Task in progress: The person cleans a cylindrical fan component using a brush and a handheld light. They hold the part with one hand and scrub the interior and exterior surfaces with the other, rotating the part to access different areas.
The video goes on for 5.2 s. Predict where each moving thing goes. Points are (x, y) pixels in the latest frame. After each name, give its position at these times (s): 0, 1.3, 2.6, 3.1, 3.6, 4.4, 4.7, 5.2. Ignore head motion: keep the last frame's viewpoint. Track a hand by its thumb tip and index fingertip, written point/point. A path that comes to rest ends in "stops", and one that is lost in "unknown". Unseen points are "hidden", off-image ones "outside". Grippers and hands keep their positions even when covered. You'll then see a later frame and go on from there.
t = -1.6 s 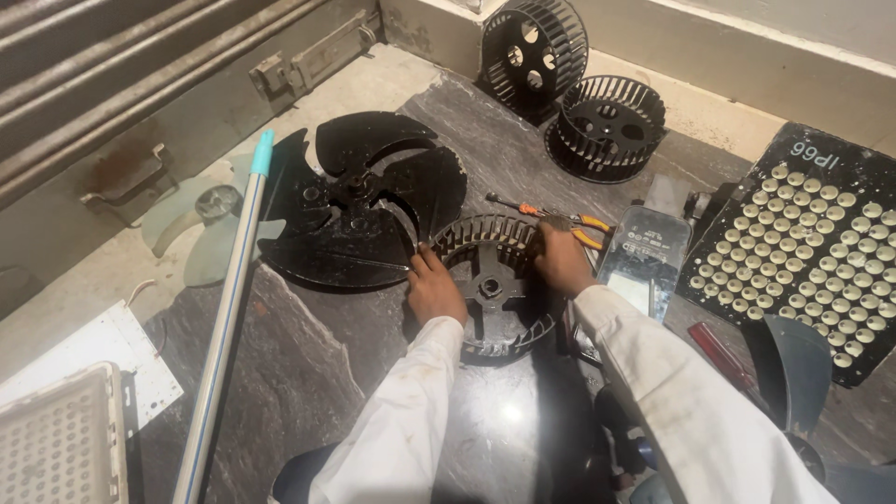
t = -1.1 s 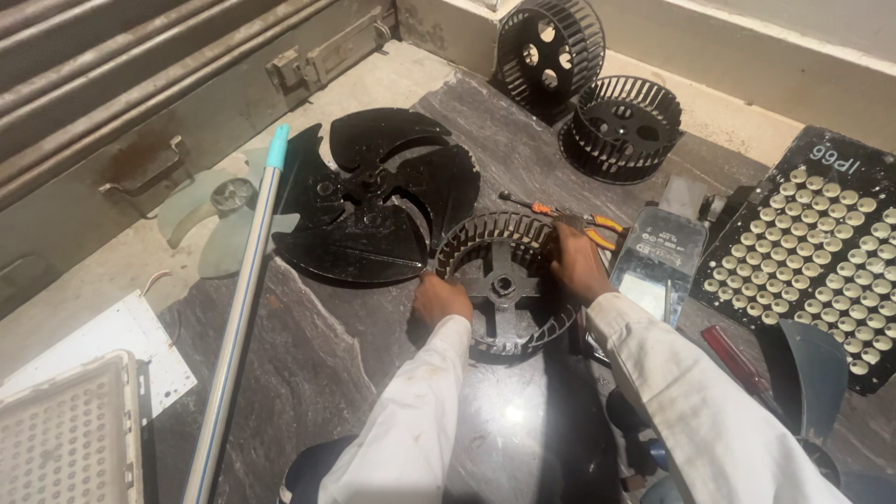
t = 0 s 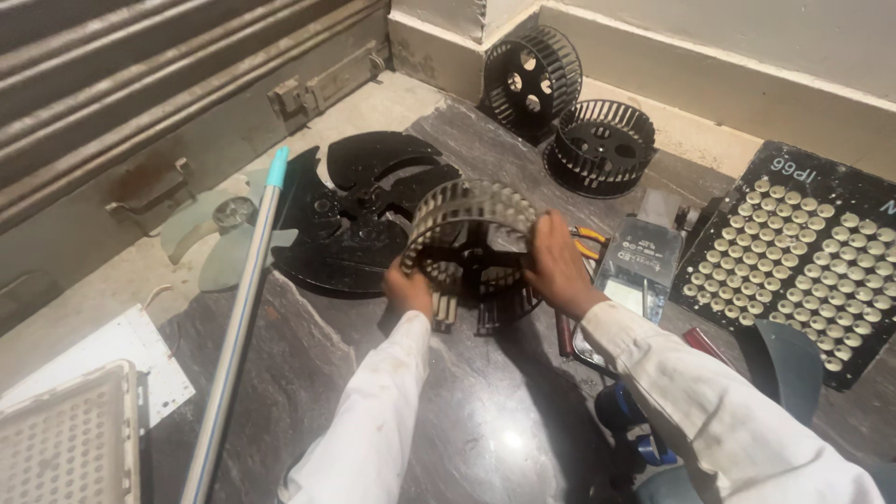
black cylindrical blower wheel: (473, 255) (505, 253) (509, 265) (522, 245) (525, 243) (521, 203) (514, 201) (521, 214)
red-handled paintbrush: (563, 323) (563, 323) (587, 212) (576, 148) (576, 164) (594, 190) (585, 176) (554, 161)
left hand: (413, 259)/(416, 248) (495, 209)/(457, 201) (537, 275)/(499, 198) (520, 256)/(481, 173) (515, 236)/(489, 162) (499, 195)/(504, 139) (491, 185)/(499, 133) (499, 190)/(506, 129)
right hand: (530, 257)/(539, 221) (520, 229)/(553, 193) (607, 198)/(583, 191) (606, 121)/(597, 138) (577, 151)/(577, 144) (567, 178)/(582, 141) (555, 180)/(552, 168) (529, 176)/(522, 160)

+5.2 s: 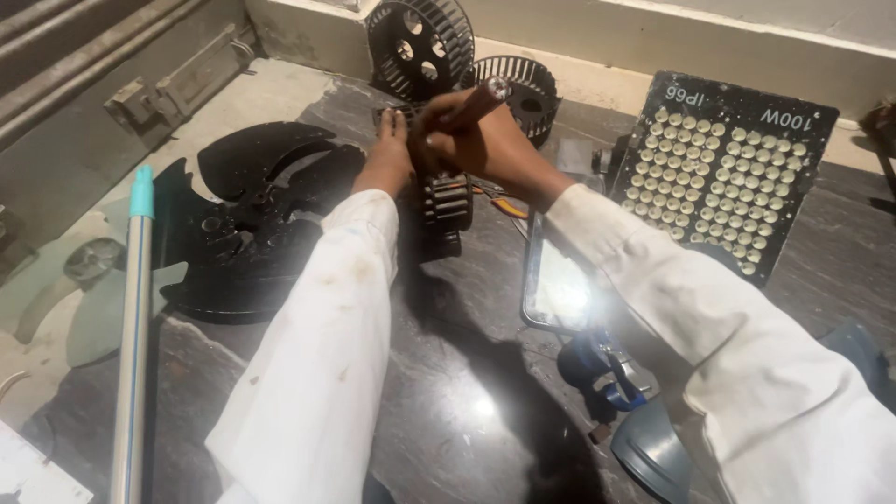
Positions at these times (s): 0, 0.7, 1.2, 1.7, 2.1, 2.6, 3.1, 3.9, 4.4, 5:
black cylindrical blower wheel: (435, 189) (434, 185) (434, 182) (431, 180) (430, 177) (431, 172) (431, 176) (427, 173) stops
red-handled paintbrush: (451, 122) (429, 122) (465, 133) (452, 103) (451, 89) (468, 78) (463, 104) (466, 109) (531, 44) (472, 248)
right hand: (431, 145)/(420, 129) (427, 100)/(410, 92) (465, 112)/(461, 117) (423, 100)/(430, 128) (432, 81)/(437, 97) (453, 65)/(448, 76) (448, 90)/(446, 112) (439, 135)/(445, 145) (514, 54)/(512, 46) (459, 250)/(456, 240)

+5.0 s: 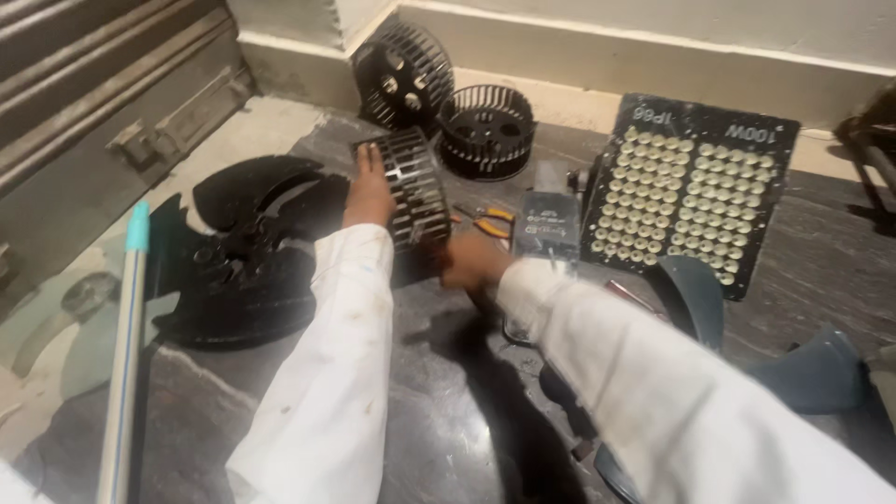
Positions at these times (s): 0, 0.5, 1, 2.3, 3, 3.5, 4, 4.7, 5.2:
red-handled paintbrush: (455, 269) (465, 107) (461, 215) (457, 302) (465, 158) (429, 195) (435, 266) (460, 223) (458, 240)
left hand: (381, 202)/(370, 140) (382, 190)/(374, 131) (396, 183)/(380, 130) (401, 188)/(381, 130) (395, 187)/(384, 131) (400, 193)/(382, 131) (394, 194)/(380, 136) (408, 193)/(384, 139) (404, 192)/(384, 142)
right hand: (447, 272)/(444, 263) (441, 100)/(433, 82) (451, 219)/(449, 219) (472, 320)/(456, 311) (435, 155)/(443, 164) (420, 201)/(425, 197) (437, 298)/(435, 275) (431, 221)/(427, 222) (439, 251)/(444, 253)

